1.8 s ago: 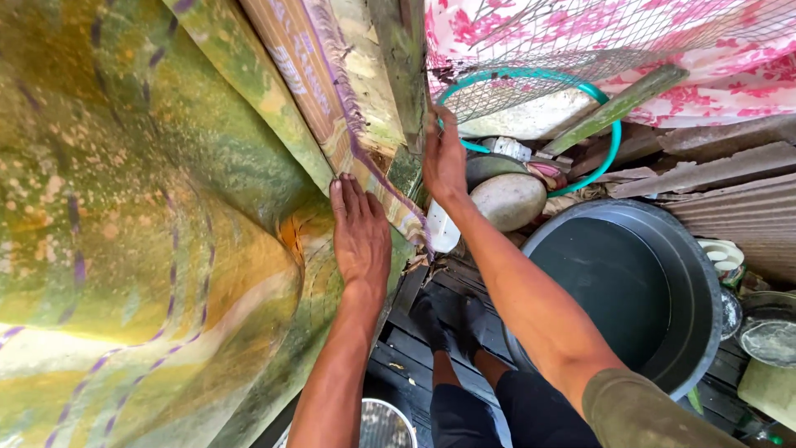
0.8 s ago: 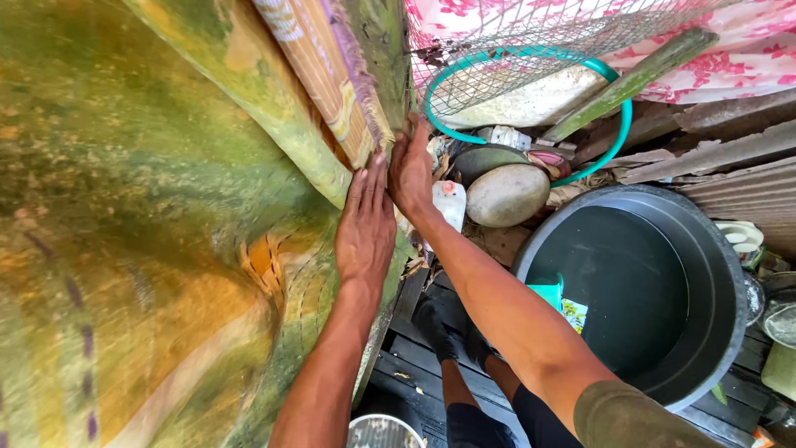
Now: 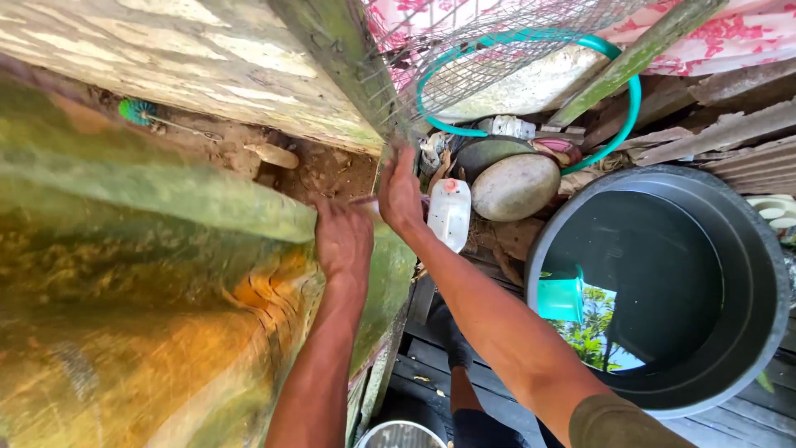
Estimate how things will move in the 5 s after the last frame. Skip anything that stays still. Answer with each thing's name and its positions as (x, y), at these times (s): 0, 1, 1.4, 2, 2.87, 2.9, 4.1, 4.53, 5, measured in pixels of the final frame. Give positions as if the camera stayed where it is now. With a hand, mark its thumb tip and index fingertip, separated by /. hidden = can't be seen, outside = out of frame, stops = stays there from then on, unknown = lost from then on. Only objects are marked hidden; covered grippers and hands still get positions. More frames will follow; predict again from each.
small knife: (396, 139) (397, 139) (418, 156) (397, 154) (401, 159) (399, 155) (397, 152) (403, 168) (408, 168)
green and yellow patterned tarp: (174, 299) (196, 261) (198, 262) (196, 262) (191, 267) (189, 267) (204, 266) (213, 275) (219, 282)
tan woven mat with purple edge: (363, 203) (224, 104) (237, 122) (228, 127) (224, 137) (221, 137) (237, 137) (244, 159) (248, 172)
left hand: (357, 219)/(345, 206) (389, 229)/(385, 200) (384, 229)/(378, 205) (381, 231)/(374, 207) (380, 240)/(375, 214) (381, 240)/(375, 215) (375, 242)/(373, 218) (376, 243)/(372, 223) (379, 248)/(375, 228)
right hand: (391, 160)/(400, 138) (402, 158)/(406, 141) (419, 176)/(422, 162) (401, 177)/(404, 165) (410, 179)/(411, 167) (406, 176)/(407, 163) (403, 174)/(406, 158) (409, 184)/(411, 171) (409, 185)/(412, 171)

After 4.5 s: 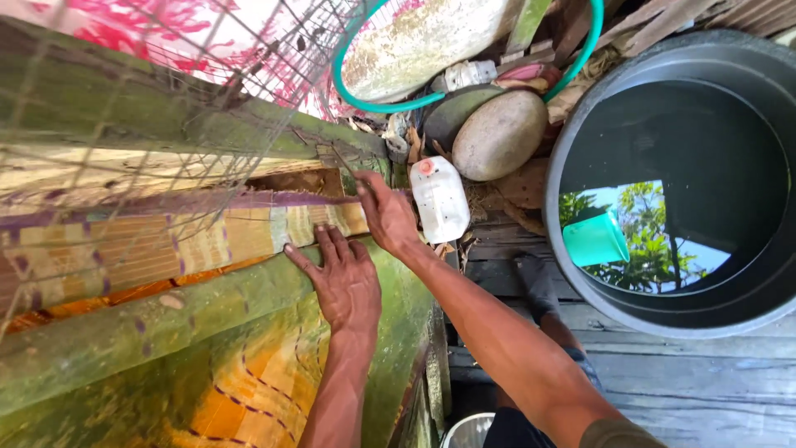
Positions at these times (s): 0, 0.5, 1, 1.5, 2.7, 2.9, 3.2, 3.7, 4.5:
small knife: (350, 174) (355, 173) (363, 173) (344, 177) (347, 176) (348, 175) (352, 175) (374, 197) (362, 168)
green and yellow patterned tarp: (205, 361) (213, 365) (213, 369) (210, 369) (212, 368) (211, 371) (210, 371) (210, 371) (218, 374)
tan woven mat with purple edge: (187, 243) (196, 253) (197, 256) (195, 252) (193, 253) (192, 253) (192, 255) stops
right hand: (362, 188)/(360, 173) (363, 189)/(362, 173) (371, 188)/(369, 174) (353, 193)/(350, 176) (360, 188)/(354, 181) (364, 188)/(353, 182) (366, 184)/(355, 180) (385, 198)/(381, 188) (374, 185)/(369, 170)

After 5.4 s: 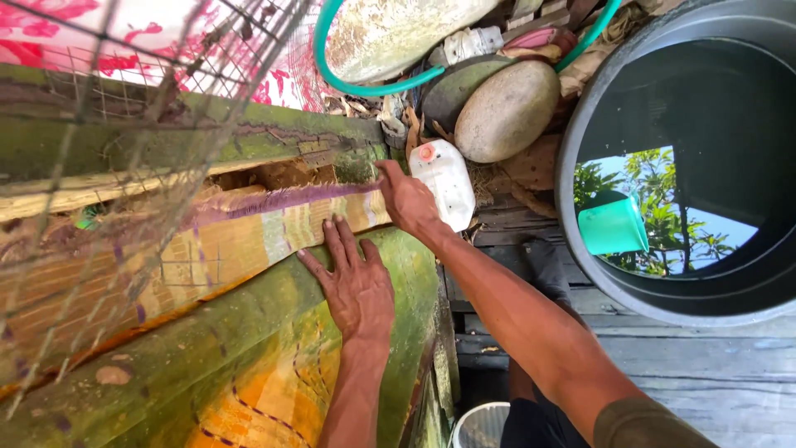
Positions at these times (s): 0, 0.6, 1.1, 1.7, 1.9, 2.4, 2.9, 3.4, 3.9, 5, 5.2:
small knife: (374, 163) (375, 164) (374, 156) (385, 163) (388, 142) (369, 103) (325, 127) (325, 123) (326, 136) (336, 134) (338, 137)
green and yellow patterned tarp: (224, 376) (233, 378) (270, 384) (284, 354) (284, 330) (290, 282) (294, 301) (300, 316) (307, 316) stops
tan woven mat with purple edge: (193, 261) (203, 269) (211, 318) (239, 266) (242, 257) (256, 210) (273, 208) (289, 221) (297, 205) (301, 199) (300, 196)
left hand: (370, 264)/(358, 239) (348, 268)/(333, 236) (350, 282)/(337, 253) (364, 257)/(353, 260) (366, 230)/(327, 206) (347, 188)/(304, 184) (351, 201)/(315, 197) (348, 213)/(313, 211) (360, 208)/(328, 198) (368, 202)/(340, 189) (369, 200)/(340, 187)
right hand: (379, 180)/(375, 165) (370, 183)/(372, 170) (375, 176)/(379, 163) (398, 180)/(396, 168) (400, 161)/(398, 149) (383, 115)/(381, 106) (355, 116)/(337, 121) (350, 111)/(337, 118) (350, 133)/(337, 128) (361, 123)/(351, 127) (363, 123)/(351, 128)

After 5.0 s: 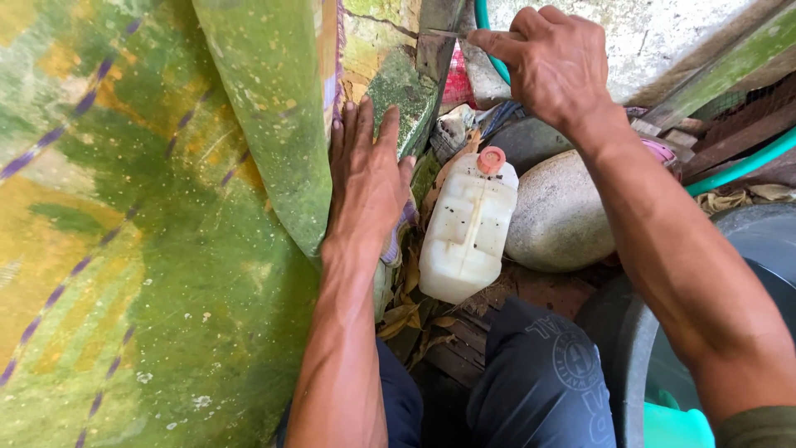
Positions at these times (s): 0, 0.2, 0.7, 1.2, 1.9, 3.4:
small knife: (450, 34) (450, 39) (462, 64) (484, 60) (465, 69) (455, 104)
green and yellow patterned tarp: (162, 236) (163, 231) (160, 219) (161, 211) (177, 195) (172, 201)
tan woven mat with purple edge: (328, 62) (330, 58) (334, 53) (321, 49) (309, 46) (300, 53)
right hand: (499, 47)/(476, 44) (501, 49)/(476, 45) (507, 76)/(478, 73) (504, 102)/(493, 84) (440, 102)/(462, 70) (446, 137)/(451, 115)

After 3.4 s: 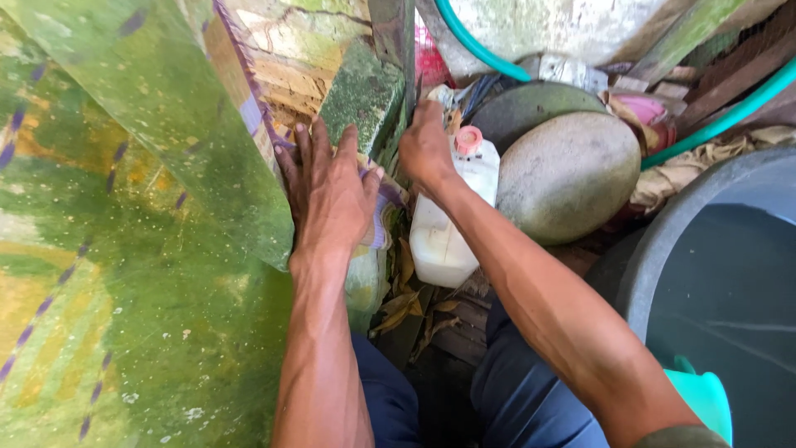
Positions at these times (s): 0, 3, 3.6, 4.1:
green and yellow patterned tarp: (137, 249) (111, 314) (104, 318) (100, 305)
tan woven mat with purple edge: (236, 81) hidden (364, 213) (365, 212)
left hand: (377, 174)/(348, 125) (336, 167)/(315, 125) (335, 173)/(312, 132) (347, 172)/(319, 133)
right hand: (415, 132)/(415, 108) (361, 20)/(356, 24) (380, 19)/(377, 23) (382, 16)/(381, 21)

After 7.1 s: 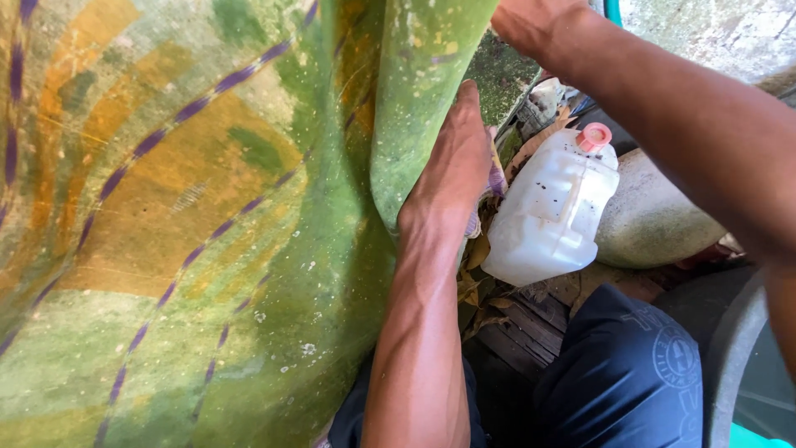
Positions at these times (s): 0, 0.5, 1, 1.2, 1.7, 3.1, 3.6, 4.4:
small knife: hidden hidden hidden hidden hidden (593, 106) (608, 103) (549, 153)
green and yellow patterned tarp: (211, 224) (207, 231) (205, 238) (205, 242) (198, 237) (233, 176) (244, 158) (306, 126)
tan woven mat with purple edge: (493, 174) (485, 187) hidden hidden hidden (435, 46) (409, 32) (444, 14)
left hand: (482, 125)/(461, 81) (471, 134)/(458, 95) (483, 140)/(460, 97) (489, 143)/(465, 105) (484, 138)/(465, 94) (473, 155)/(488, 94) (455, 142)/(476, 95) (497, 174)/(494, 169)

